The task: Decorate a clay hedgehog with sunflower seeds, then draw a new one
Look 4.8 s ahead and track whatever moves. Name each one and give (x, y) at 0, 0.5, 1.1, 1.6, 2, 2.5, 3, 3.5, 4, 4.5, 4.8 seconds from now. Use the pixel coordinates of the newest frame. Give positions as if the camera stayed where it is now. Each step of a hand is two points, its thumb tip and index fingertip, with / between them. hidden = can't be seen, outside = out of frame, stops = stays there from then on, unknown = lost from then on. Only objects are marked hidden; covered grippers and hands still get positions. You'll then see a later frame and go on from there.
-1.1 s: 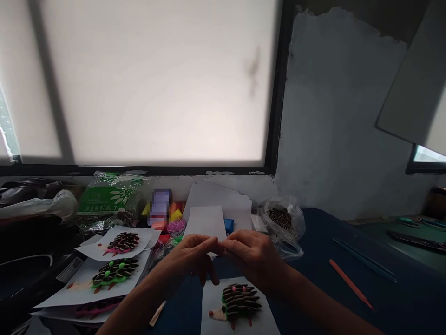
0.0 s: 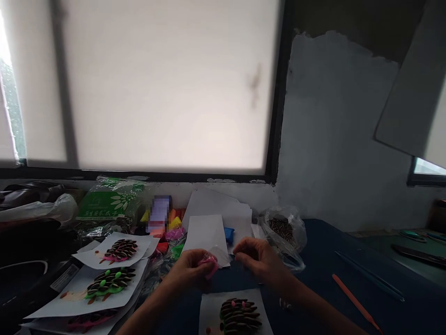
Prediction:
pink clay in clear plastic bag: (209, 267) (220, 273) (220, 273) (220, 274) (221, 275) (222, 275) (221, 279) (221, 276) stops
left hand: (221, 260)/(216, 268) (228, 268)/(226, 273) (231, 270)/(227, 272) (229, 266)/(227, 270) (231, 269)/(226, 270) (235, 273)/(228, 277) (233, 278)/(227, 270) (233, 273)/(225, 273) (229, 274)/(223, 273) (228, 280)/(220, 271) (231, 281)/(221, 275)
right hand: (233, 254)/(234, 260) (235, 263)/(236, 267) (235, 270)/(237, 271) (235, 266)/(238, 270) (237, 269)/(229, 275) (233, 269)/(228, 278) (232, 275)/(225, 282) (230, 274)/(226, 280) (232, 277)/(227, 280) (229, 279)/(223, 286) (229, 277)/(224, 286)

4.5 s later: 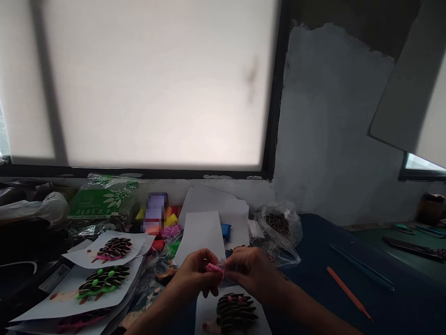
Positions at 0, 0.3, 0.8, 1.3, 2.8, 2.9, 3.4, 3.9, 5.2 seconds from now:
pink clay in clear plastic bag: (216, 270) (217, 270) (216, 268) (217, 268) (175, 275) stops
left hand: (225, 274)/(216, 266) (227, 276)/(218, 270) (229, 275)/(220, 270) (229, 271)/(221, 268) (235, 254)/(233, 267) (231, 253)/(224, 263) (227, 250)/(220, 266) (223, 250)/(223, 262) (222, 239)/(244, 270)
right hand: (225, 273)/(220, 281) (225, 271)/(220, 281) (224, 273)/(219, 281) (227, 272)/(225, 280) (224, 259)/(222, 242) (227, 258)/(224, 243) (228, 251)/(226, 258) (233, 247)/(243, 262) (226, 275)/(223, 238)

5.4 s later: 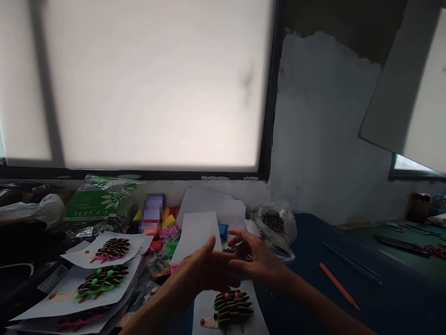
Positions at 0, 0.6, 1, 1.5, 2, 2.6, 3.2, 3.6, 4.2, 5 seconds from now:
small pink clay ball: hidden hidden hidden hidden hidden (221, 260) (225, 262) (229, 263) (231, 275) (234, 291)
left hand: (219, 235)/(239, 261) (219, 237)/(241, 267) (222, 238)/(242, 269) (219, 236)/(240, 265) (229, 250)/(238, 265) (222, 248)/(219, 260) (231, 258)/(225, 259) (228, 250)/(230, 263) (229, 253)/(227, 268) (206, 286)/(214, 276)
right hand: (224, 265)/(223, 233) (224, 271)/(222, 234) (224, 268)/(224, 232) (226, 264)/(226, 229) (225, 270)/(226, 232) (233, 252)/(233, 261) (225, 265)/(220, 270) (225, 265)/(233, 270) (231, 263)/(232, 264) (235, 290)/(231, 294)

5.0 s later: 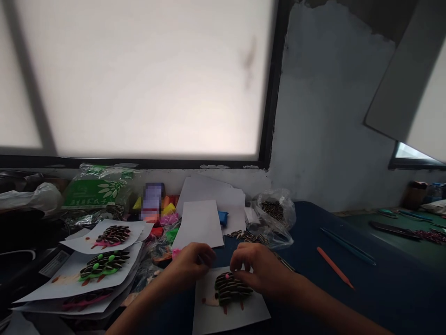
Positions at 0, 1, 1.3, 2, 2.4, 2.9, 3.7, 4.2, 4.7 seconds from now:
pink clay in clear plastic bag: (176, 254) (176, 254) (176, 254) (176, 254) (176, 254) (176, 254) (192, 245) (222, 257) (223, 254)
small pink clay ball: (235, 273) (228, 276) (227, 276) (230, 285) (230, 285) (231, 289) stops
left hand: (207, 269)/(215, 260) (204, 279)/(216, 271) (204, 278)/(216, 270) (202, 278)/(217, 271) (202, 278)/(216, 272) (203, 274)/(215, 268) (188, 250)/(201, 228) (217, 265)/(235, 247) (232, 247)/(227, 244)
right hand: (236, 272)/(232, 276) (233, 283)/(228, 286) (234, 283)/(228, 286) (233, 291)/(231, 291) (234, 290)/(233, 290) (232, 277)/(230, 280) (235, 258)/(235, 268) (229, 248)/(233, 262) (236, 244)/(242, 246)

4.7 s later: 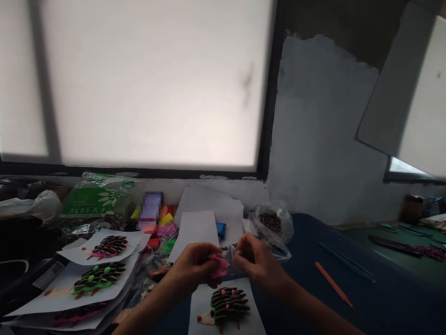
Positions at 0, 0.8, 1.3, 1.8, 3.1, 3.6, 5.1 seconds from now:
pink clay in clear plastic bag: (219, 267) (218, 270) (220, 270) (222, 269) (180, 257) stops
left hand: (228, 260)/(224, 257) (229, 267)/(219, 266) (229, 266)/(222, 263) (233, 260)/(227, 262) (223, 257)/(223, 258) (230, 256)/(227, 275) (242, 273)/(233, 293)
right hand: (233, 257)/(238, 259) (229, 261)/(222, 268) (220, 272)/(221, 281) (224, 267)/(222, 275) (228, 257)/(230, 260) (228, 257)/(220, 255) (222, 285)/(216, 250)

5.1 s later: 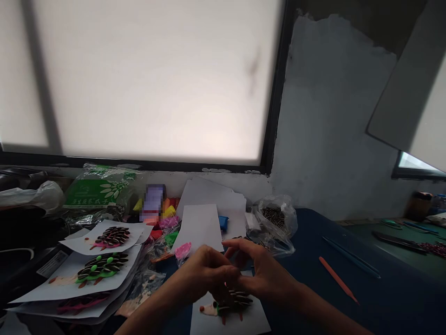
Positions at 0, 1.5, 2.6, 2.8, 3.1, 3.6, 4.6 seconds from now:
small pink clay ball: hidden hidden (230, 263) (235, 264) (238, 279) (235, 287) (234, 290)
left hand: (246, 268)/(237, 287) (234, 251)/(228, 261) (235, 246)/(229, 280) (217, 252)/(215, 262) (201, 274)/(207, 274) stops
right hand: (225, 279)/(219, 244) (238, 254)/(232, 250) (229, 265)/(232, 270) (234, 266)/(235, 270) (239, 278)/(237, 281) (238, 289)/(234, 291) (236, 288)/(233, 293)

